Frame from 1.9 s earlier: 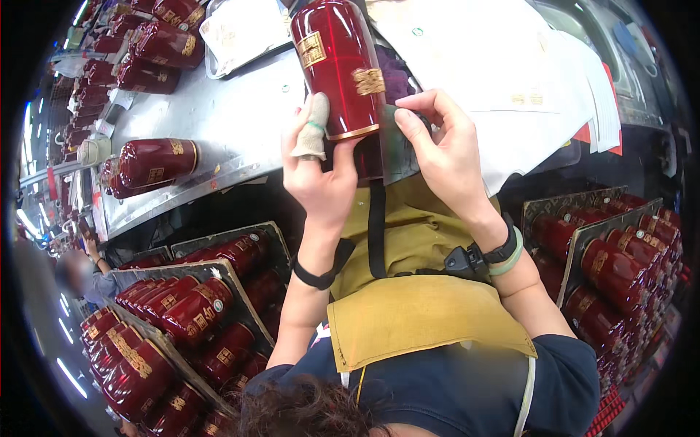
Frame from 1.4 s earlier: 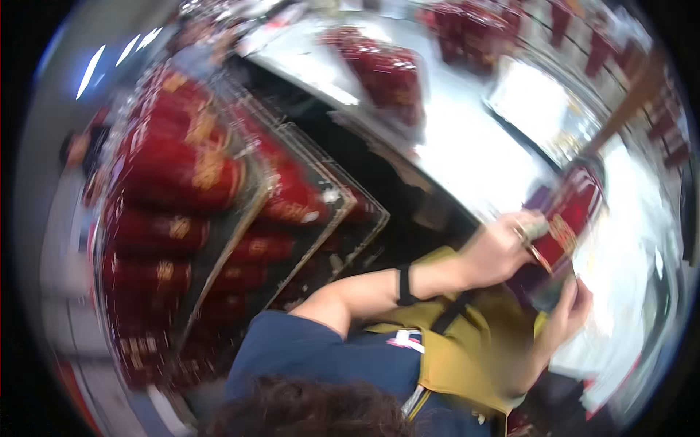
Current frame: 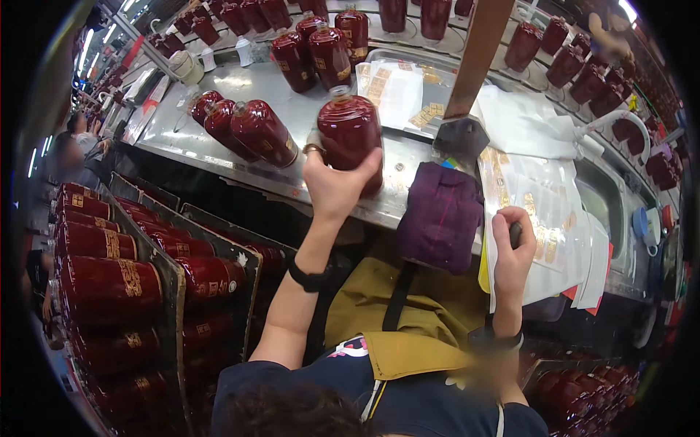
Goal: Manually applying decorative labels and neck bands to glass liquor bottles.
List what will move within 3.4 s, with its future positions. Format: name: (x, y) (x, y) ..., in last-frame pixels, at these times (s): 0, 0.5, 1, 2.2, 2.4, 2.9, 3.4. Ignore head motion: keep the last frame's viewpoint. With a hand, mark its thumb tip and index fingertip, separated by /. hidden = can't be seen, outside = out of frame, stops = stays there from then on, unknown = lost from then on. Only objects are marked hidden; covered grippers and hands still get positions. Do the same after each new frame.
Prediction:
red glass liquor bottle: (351, 137) (283, 88) (251, 81) stops
red glass liquor bottle: (293, 61) (293, 61) (287, 51) (455, 203) (457, 192) (456, 173) (456, 173)
small dark squeegee card: (514, 234) (515, 235) (509, 229) (484, 236) (479, 238) (502, 207) (135, 428)
left hand: (377, 152)/(344, 133) (307, 82)/(274, 93) (303, 55)/(259, 56) (455, 178)/(448, 174) (459, 170)/(446, 173) (351, 223)/(288, 174) unknown
right hand: (497, 215)/(499, 218) (499, 217)/(499, 220) (493, 213)/(493, 217) (438, 255)/(489, 191) (442, 246)/(486, 189) (473, 204)/(495, 152) unknown

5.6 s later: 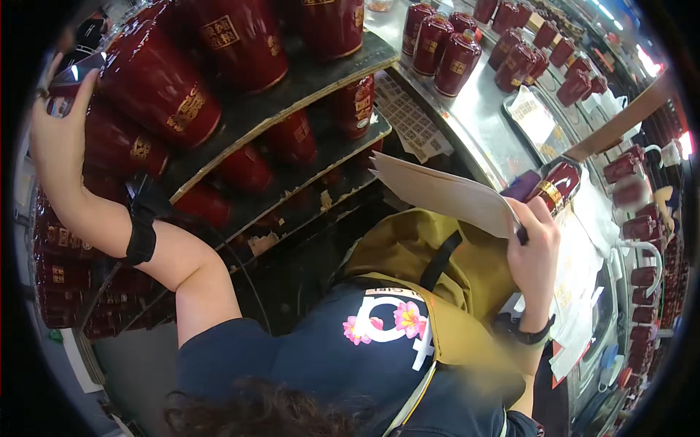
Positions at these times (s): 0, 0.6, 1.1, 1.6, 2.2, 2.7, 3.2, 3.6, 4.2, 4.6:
smartphone in red case: hidden hidden hidden hidden (422, 27) (467, 109) stops
stack of gold-striped decal sheets: (443, 193) (444, 179) (441, 181) (442, 185) (506, 202) (518, 227) (445, 189) (428, 157) hidden hidden
small dark squeegee card: (522, 234) (502, 216) (501, 213) (499, 217) (549, 266) hidden hidden hidden hidden hidden
right hand: (514, 230)/(508, 200) (493, 206)/(493, 189) (490, 202)/(490, 189) (492, 205)/(491, 197) (537, 245)/(539, 241) (547, 279)/(551, 282) (469, 239)/(463, 211) (464, 241)/(476, 207) (497, 240)/(509, 220) (516, 228)/(529, 210)

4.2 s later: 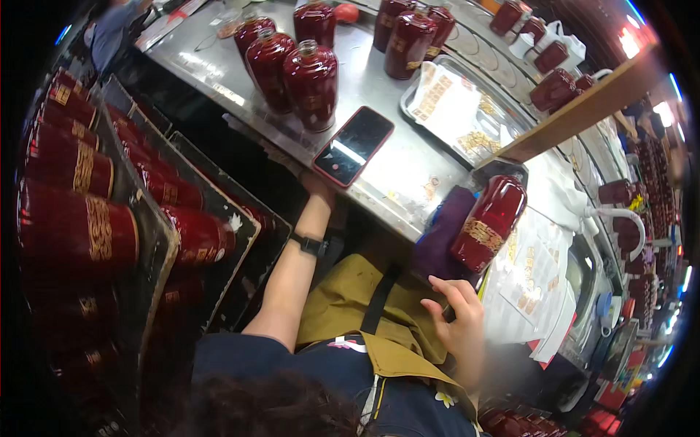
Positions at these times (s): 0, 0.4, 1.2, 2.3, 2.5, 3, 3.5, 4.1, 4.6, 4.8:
small dark squeegee card: hidden hidden hidden (572, 303) (522, 309) (490, 293) stops
thin gold band decal: hidden hidden hidden hidden (506, 282) (465, 265) stops
left hand: (322, 163)/(324, 159) (411, 102)/(369, 75) (470, 226)/(470, 183) (454, 257)/(469, 208) (456, 258)/(473, 213) (458, 254)/(460, 214) (457, 253)/(458, 214) (457, 254)/(458, 214) (451, 250)/(455, 214) (443, 253)/(454, 232)
right hand: (425, 302)/(435, 279) (445, 291)/(458, 268) (547, 281)/(547, 283) (564, 283)/(564, 283) (510, 290)/(511, 289) (474, 275)/(475, 277) stops

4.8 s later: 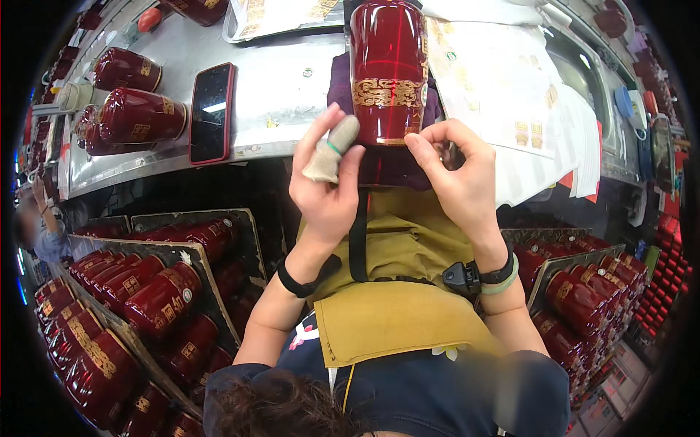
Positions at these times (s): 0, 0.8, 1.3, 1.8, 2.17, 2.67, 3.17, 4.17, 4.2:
small dark squeegee card: (451, 155) (476, 151) (469, 148) (471, 150) (467, 149) (468, 148) (464, 147) stops
thin gold band decal: (390, 141) (406, 142) (408, 140) (400, 142) (407, 141) (402, 142) (397, 142) (403, 141) (402, 142)
left hand: (358, 145)/(348, 116) (359, 143)/(362, 127) (375, 145)/(387, 134) (360, 142)/(357, 125) (378, 141)/(376, 122) (359, 143)/(359, 124) (361, 140)/(355, 120) (374, 138)/(369, 122) (372, 137)/(367, 122)
right hand: (411, 141)/(423, 146) (437, 144)/(444, 147) (432, 140)/(439, 141) (431, 141)/(440, 144) (429, 141)/(436, 142) stops

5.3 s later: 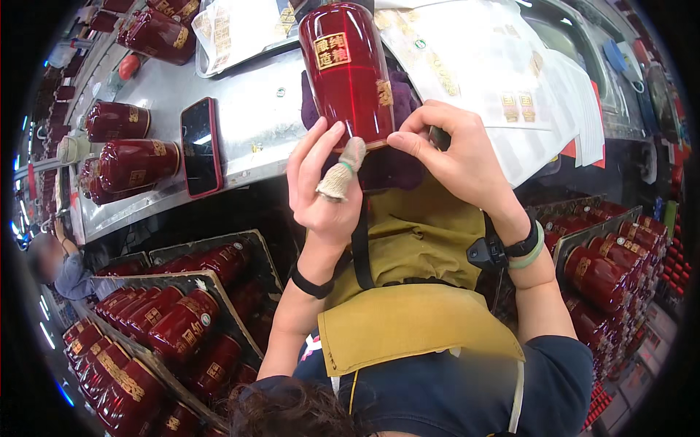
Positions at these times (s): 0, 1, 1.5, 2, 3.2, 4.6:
red glass liquor bottle: (347, 75) (343, 76) (339, 76) (339, 76) (326, 74) (129, 107)
small dark squeegee card: (439, 138) (437, 130) (426, 133) (422, 134) (391, 162) (398, 169)
thin gold band decal: (374, 144) (373, 145) (366, 146) (366, 145) (351, 146) (355, 145)
left hand: (349, 147)/(342, 129) (342, 149)/(332, 131) (341, 153)/(327, 132) (375, 153)/(362, 124) (342, 144)/(326, 108) (299, 90)/(287, 69)
right hand: (396, 140)/(406, 136) (394, 131)/(403, 128) (385, 135)/(391, 137) (428, 113)/(419, 101) (397, 136)/(398, 128) (406, 136)/(406, 131)

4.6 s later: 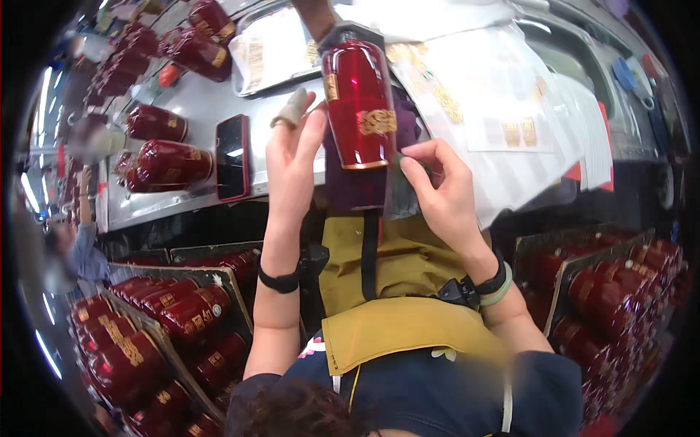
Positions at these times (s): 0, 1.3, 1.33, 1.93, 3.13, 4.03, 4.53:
red glass liquor bottle: (199, 54) (199, 54) (196, 53) (188, 55) (371, 115) (362, 105) (354, 109)
small dark squeegee card: (402, 188) (452, 149) (450, 149) (445, 156) (442, 170) (423, 152) hidden
left hand: (318, 115)/(310, 96) (193, 55)/(144, 82) (205, 43)/(151, 67) (179, 40)/(164, 50) (308, 85)/(356, 81) (347, 73)/(345, 82) (354, 140)/(326, 103)
right hand: (410, 159)/(411, 154) (465, 127)/(465, 120) (462, 128)/(462, 120) (440, 127)/(435, 122) (385, 195)/(407, 121) (392, 170)/(402, 109) (570, 74)/(570, 72)

